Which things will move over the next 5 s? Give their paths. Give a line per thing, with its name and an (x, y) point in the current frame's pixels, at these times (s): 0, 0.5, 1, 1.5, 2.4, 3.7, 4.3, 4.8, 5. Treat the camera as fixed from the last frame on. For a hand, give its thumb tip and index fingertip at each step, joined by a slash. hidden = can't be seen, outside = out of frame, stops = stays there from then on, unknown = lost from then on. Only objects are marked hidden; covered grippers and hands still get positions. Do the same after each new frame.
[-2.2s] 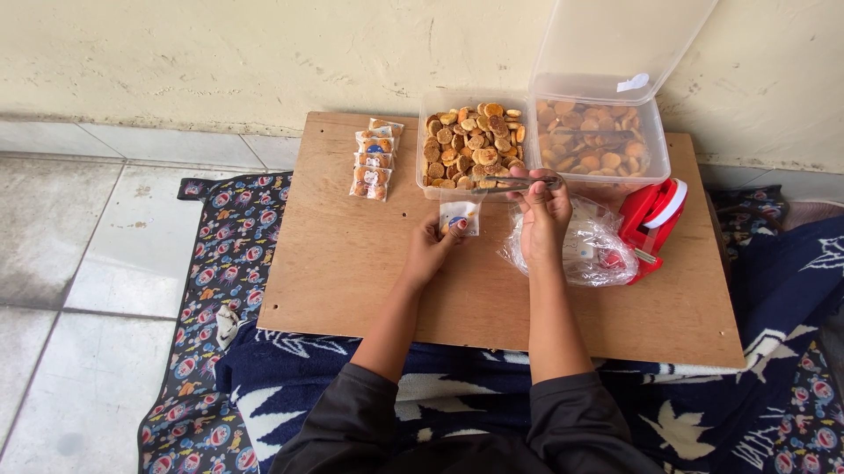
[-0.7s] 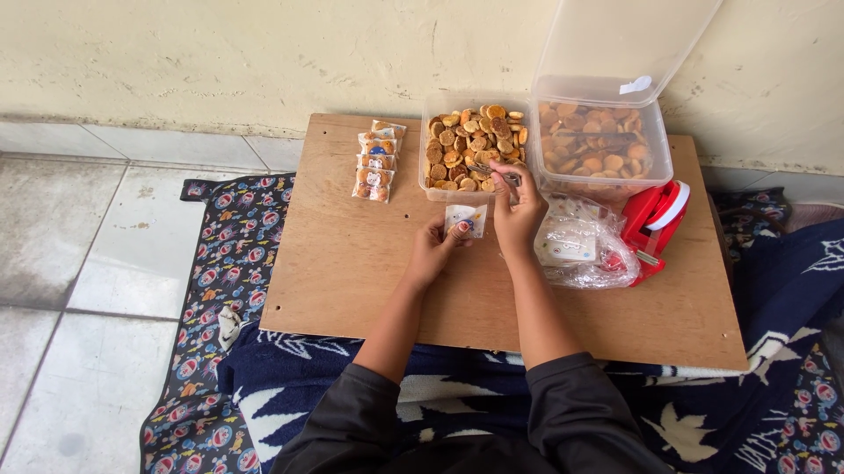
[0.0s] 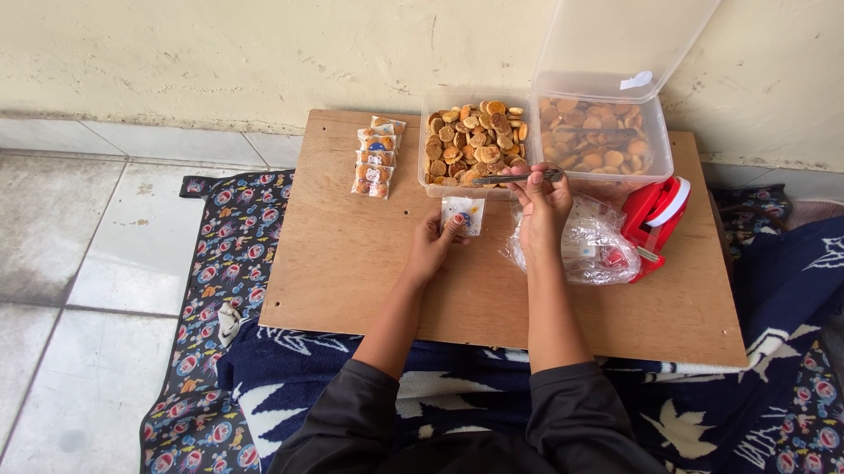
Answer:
metal tongs: (517, 178) (512, 183) (512, 186) (506, 192) (500, 196) (511, 178) stops
small round cookie: (472, 179) (468, 194) (470, 200) (469, 214) hidden hidden hidden hidden hidden
right hand: (539, 170)/(540, 170) (535, 172)/(534, 168) (537, 172)/(534, 168) (524, 174)/(521, 170) (522, 176)/(515, 173) (505, 176)/(513, 168) (514, 169)/(534, 166) (514, 170)/(523, 173) (512, 168)/(526, 168)

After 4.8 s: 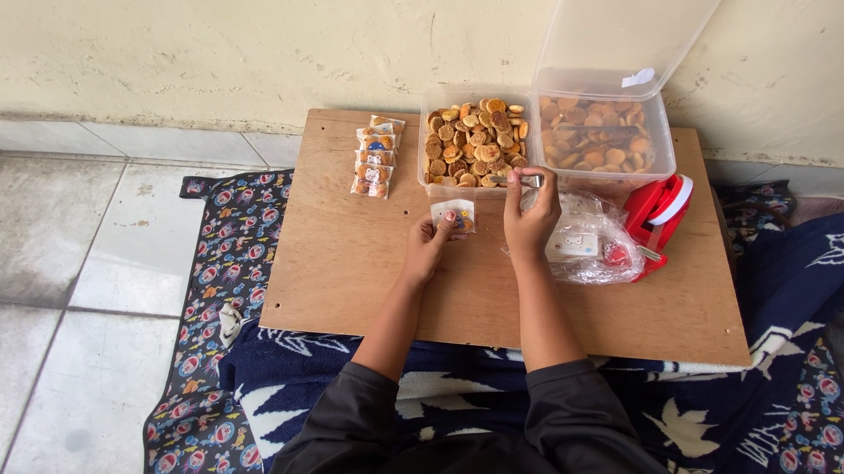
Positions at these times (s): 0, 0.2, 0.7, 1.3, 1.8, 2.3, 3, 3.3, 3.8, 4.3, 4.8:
metal tongs: (518, 176) (512, 174) (510, 182) (506, 180) (517, 176) (514, 177) (492, 191) (488, 193) (494, 191) (488, 194) (510, 177)
small round cookie: hidden hidden hidden hidden hidden (472, 177) (454, 208) (449, 211) (449, 213) (451, 216) hidden
right hand: (512, 168)/(521, 171) (510, 167)/(524, 167) (500, 181)/(504, 176) (493, 178)/(500, 176) (511, 170)/(520, 170) (525, 171)/(532, 169) (496, 183)/(501, 181) (492, 190)/(496, 184) (505, 186)/(508, 181) (495, 187)/(500, 183) (520, 173)/(526, 166)

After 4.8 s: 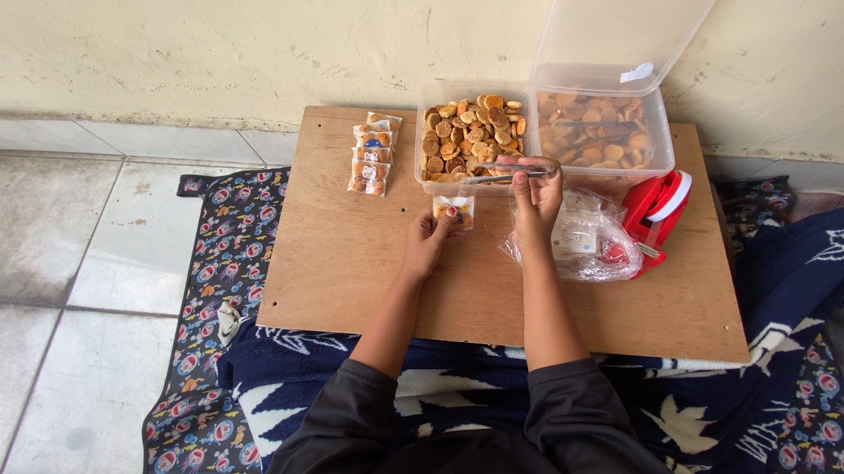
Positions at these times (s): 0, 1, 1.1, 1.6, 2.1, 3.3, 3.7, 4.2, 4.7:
metal tongs: (509, 172) (498, 175) (496, 175) (488, 174) (493, 175) (509, 185) (508, 189) (500, 193) (499, 198)
small round cookie: hidden hidden hidden hidden (463, 177) (466, 199) (465, 208) (462, 214) hidden
left hand: (452, 208)/(455, 211) (439, 203)/(441, 197) (439, 204)/(441, 198) (439, 202)/(441, 197) (448, 211)/(449, 211) (459, 214)/(459, 218) (456, 213)/(458, 217) (453, 212)/(455, 216) (453, 213)/(455, 205)
right hand: (519, 169)/(525, 162) (500, 168)/(505, 164) (496, 167)/(502, 165) (486, 169)/(493, 168) (492, 169)/(497, 171) (527, 176)/(529, 173) (522, 179)/(526, 177) (511, 181)/(512, 179) (518, 189)/(516, 184)

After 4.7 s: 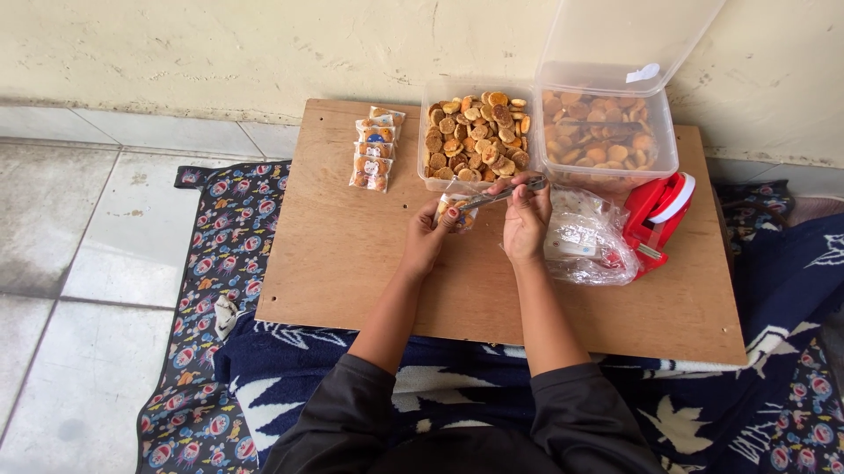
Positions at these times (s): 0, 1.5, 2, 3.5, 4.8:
metal tongs: (502, 194) (519, 184) (514, 172) stops
left hand: (456, 208)/(457, 201) (462, 213)/(456, 201) (464, 213)/(459, 202) (476, 218)/(472, 210) (454, 202)/(438, 184)
right hand: (522, 185)/(519, 181) (540, 179)/(539, 173) (508, 169)/(527, 170) (476, 209)/(477, 208) (484, 204)/(485, 207)

